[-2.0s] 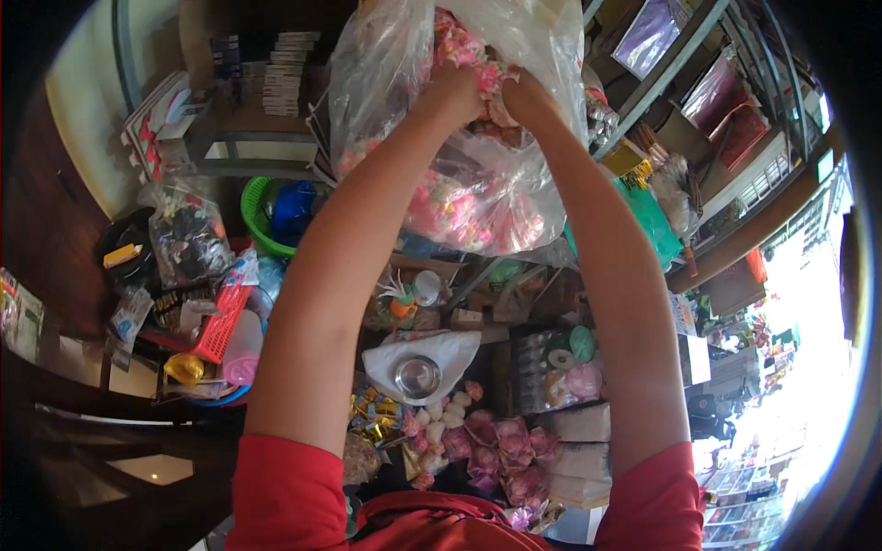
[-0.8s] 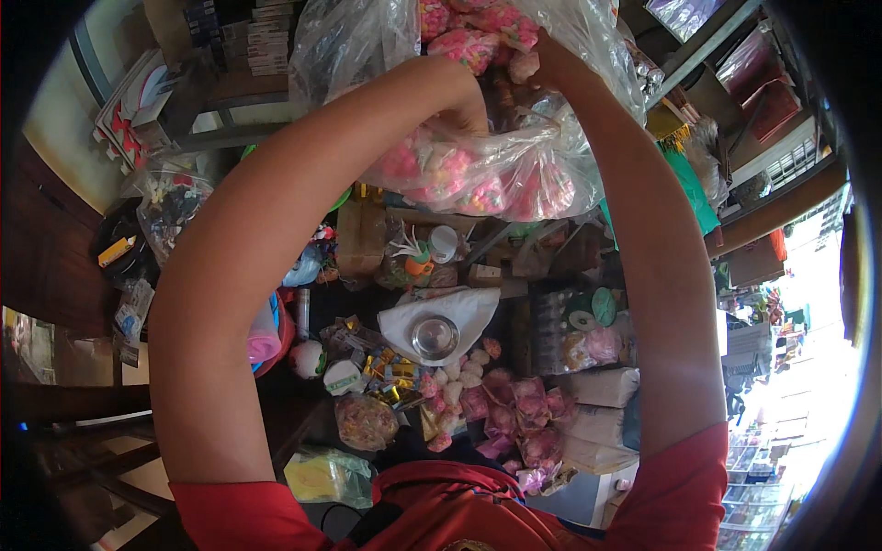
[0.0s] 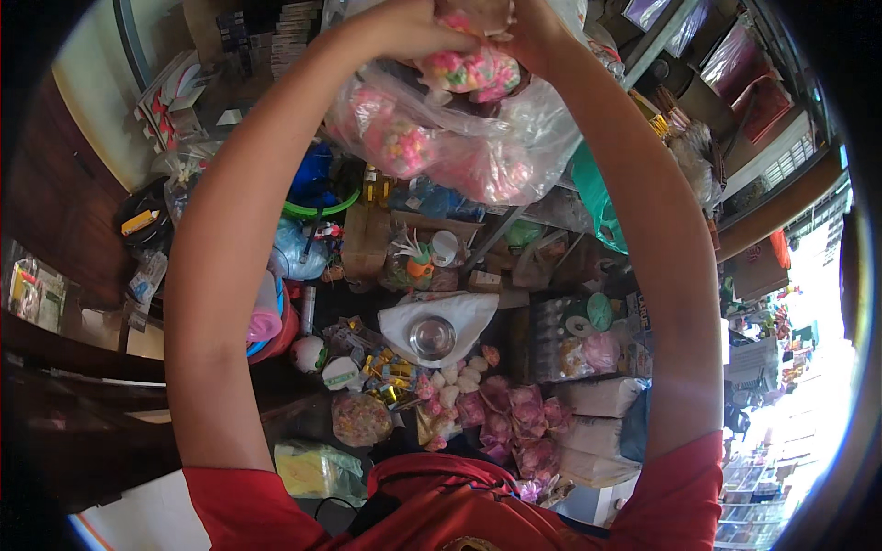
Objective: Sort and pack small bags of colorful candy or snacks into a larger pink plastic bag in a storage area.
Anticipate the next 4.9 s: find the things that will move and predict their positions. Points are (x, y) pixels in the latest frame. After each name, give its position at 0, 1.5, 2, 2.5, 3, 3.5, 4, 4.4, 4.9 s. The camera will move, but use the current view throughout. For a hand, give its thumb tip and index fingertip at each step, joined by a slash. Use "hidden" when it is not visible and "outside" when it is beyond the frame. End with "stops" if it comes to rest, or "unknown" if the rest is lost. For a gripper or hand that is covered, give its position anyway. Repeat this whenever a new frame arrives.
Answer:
large clear plastic bag of candy packets: (452, 117) (455, 145) (455, 145) (428, 113) (432, 96) (444, 89) (468, 98) (470, 100) (464, 92)
left hand: (478, 63)/(445, 40) (478, 420)/(463, 413) (466, 356)/(463, 347) (424, 187)/(416, 172) (452, 134)/(445, 128) (460, 106)/(454, 79) (496, 106)/(506, 95) (497, 141)/(525, 125) (490, 127)/(498, 115)
right hand: outside (538, 434)/(535, 433) (499, 374)/(493, 364) (397, 144)/(403, 118) (461, 148)/(469, 137) (488, 77)/(480, 67) (516, 110)/(526, 90) (518, 92)/(514, 66) (509, 48)/(503, 17)

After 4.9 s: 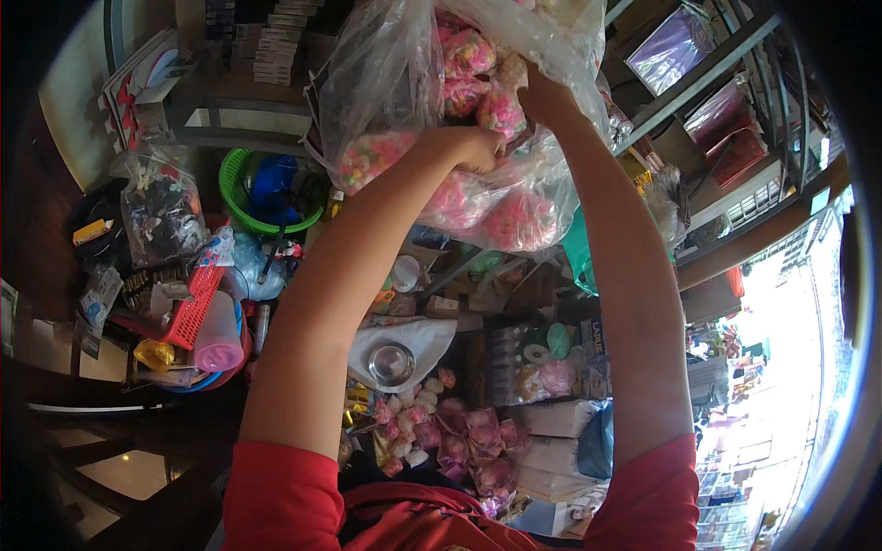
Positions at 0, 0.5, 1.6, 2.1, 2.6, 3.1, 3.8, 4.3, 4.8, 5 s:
large clear plastic bag of candy packets: (462, 124) (458, 122) (415, 191) (415, 191) (415, 191) (415, 191) (435, 143) (457, 136) hidden hidden
small bag of colorful candy: (502, 112) (517, 83) (405, 422) (472, 472) hidden hidden hidden hidden hidden hidden
small bag of white candy: hidden hidden (454, 423) (482, 482) hidden hidden hidden hidden hidden hidden
small bag of colorful candy: hidden hidden hidden hidden hidden hidden (456, 73) (469, 51) (472, 237) (470, 311)
small bag of white candy: hidden hidden hidden hidden hidden hidden hidden (505, 83) (508, 252) (503, 320)
left hand: (489, 169)/(497, 156) (525, 116)/(491, 54) (394, 426)/(389, 412) (474, 482)/(459, 462) (460, 473)/(447, 464) (441, 404)/(440, 399) (480, 95)/(456, 56) (487, 80)/(478, 21) unknown
right hand: (522, 88)/(520, 53) (505, 115)/(503, 67) (456, 437)/(459, 419) (484, 491)/(493, 481) (495, 485)/(495, 478) (468, 430)/(462, 419) (461, 104)/(467, 86) (489, 100)/(528, 80) unknown

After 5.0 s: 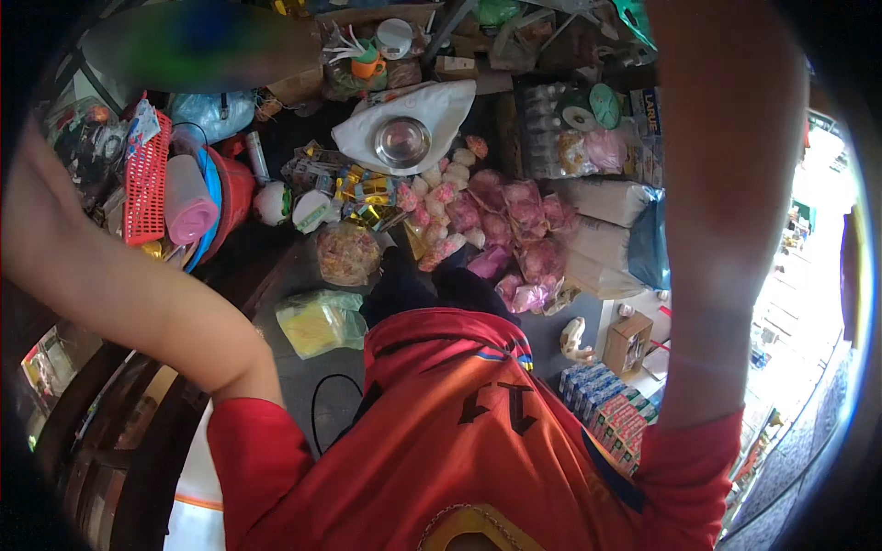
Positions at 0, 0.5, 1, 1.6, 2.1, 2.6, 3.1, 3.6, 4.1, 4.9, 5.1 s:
small bag of colorful candy: (420, 38) (469, 243) hidden hidden hidden hidden hidden hidden hidden hidden hidden
small bag of white candy: (500, 51) (510, 248) hidden hidden hidden hidden hidden hidden hidden hidden hidden
small bag of colorful candy: hidden hidden hidden hidden hidden hidden hidden outside (449, 240) hidden hidden
small bag of white candy: hidden hidden hidden hidden hidden hidden hidden hidden (498, 200) (544, 253) (544, 253)

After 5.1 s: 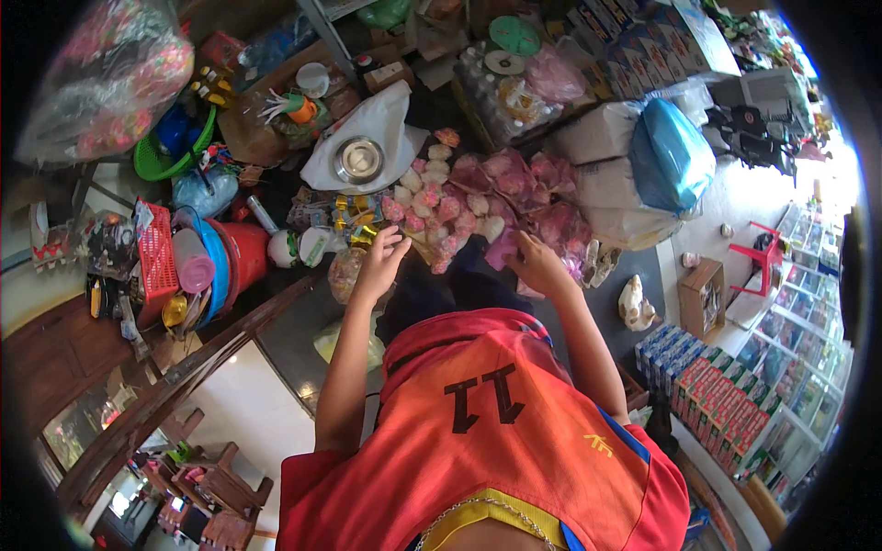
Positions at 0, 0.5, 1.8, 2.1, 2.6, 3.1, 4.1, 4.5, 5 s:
large clear plastic bag of candy packets: (103, 85) (103, 85) (103, 61) (101, 55) (130, 17) outside (120, 92) stops
small bag of colorful candy: hidden hidden hidden hidden hidden hidden (198, 227) (405, 280) (478, 263)
small bag of white candy: hidden hidden hidden hidden hidden hidden (338, 161) (476, 291) (497, 282)
left hand: (407, 240)/(395, 227) (245, 194)/(247, 181) (132, 9)/(124, 6) unknown
right hand: (506, 258)/(512, 236) (294, 203)/(291, 183) unknown

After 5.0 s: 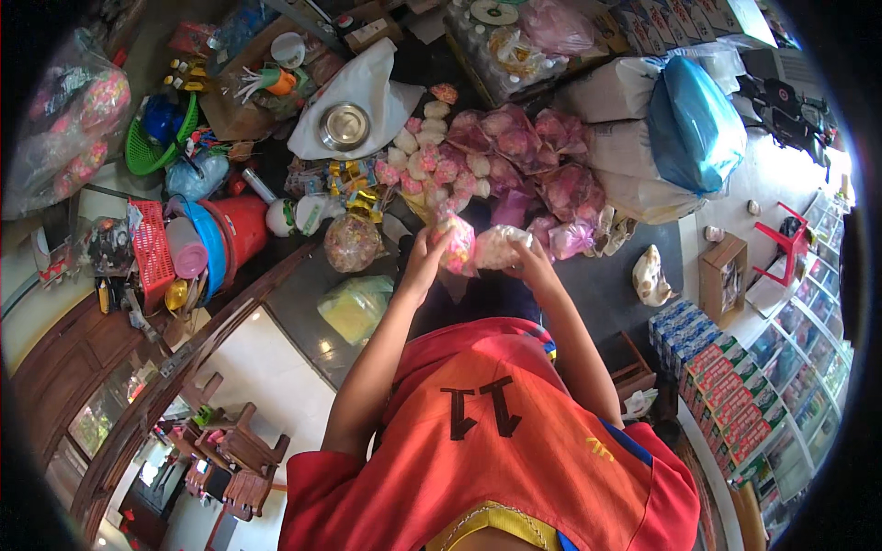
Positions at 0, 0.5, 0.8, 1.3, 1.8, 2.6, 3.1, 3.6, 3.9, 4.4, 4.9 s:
small bag of white candy: (499, 248) (457, 235) (457, 235) (457, 235) (457, 235) (457, 235) (459, 239) (462, 237) hidden hidden hidden
red and gray folding stool: hidden hidden (466, 286) (466, 286) (485, 279) (457, 270) (460, 269) (453, 269) stops
left hand: (448, 232)/(442, 225) (394, 274)/(398, 271) (385, 302)/(392, 300) (419, 278)/(419, 278) (487, 300)/(487, 283) (467, 278)/(466, 270) (461, 233)/(458, 226) (463, 237)/(459, 231) (448, 234)/(447, 227) (450, 231)/(450, 222) (453, 221)/(454, 215)
right hand: (513, 238)/(513, 233) (528, 266)/(526, 260) (514, 299)/(519, 290) (530, 266)/(526, 268) (463, 232)/(466, 229) (480, 227)/(486, 216) (514, 229)/(525, 218) (518, 227)/(530, 214) (514, 217)/(526, 211) (509, 203)/(518, 204) (499, 209)/(511, 207)

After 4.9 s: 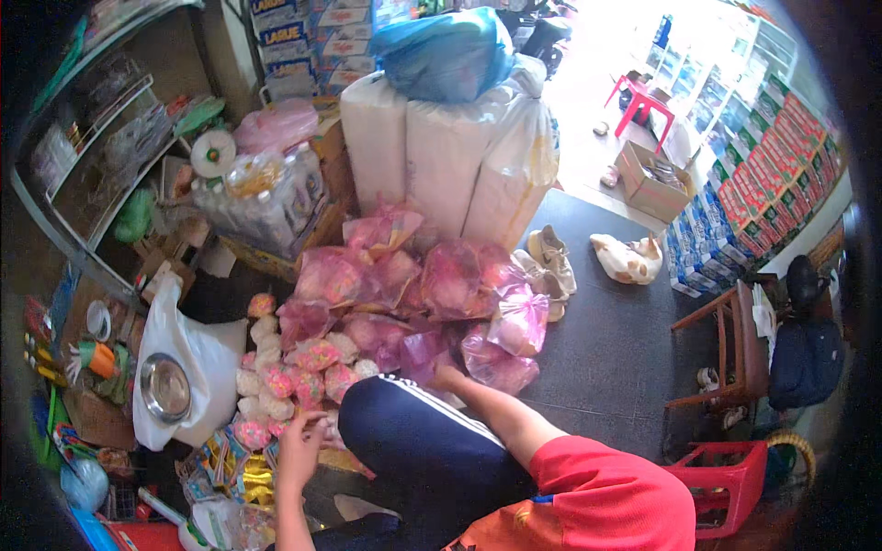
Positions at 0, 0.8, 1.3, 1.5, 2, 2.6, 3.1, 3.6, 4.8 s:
empty pink plastic bag: (422, 353) (423, 359) (422, 356) (420, 350) (399, 344) (351, 328) (206, 378) (221, 395) (226, 492)
left hand: (325, 425)/(326, 419) (316, 411)/(320, 408) (310, 403)/(316, 400) (308, 405)/(314, 401) (297, 424)/(305, 416) (280, 429)/(286, 418) (197, 414)/(228, 396) (188, 419)/(183, 407) (204, 472)/(192, 422)
right hand: (422, 385)/(435, 371) (418, 375)/(448, 359) (432, 367)/(444, 359) (435, 366)/(442, 360) (429, 343)/(430, 342) (366, 320)/(365, 311) (202, 318)/(206, 317) (249, 306)/(250, 313) (295, 363)/(288, 353)

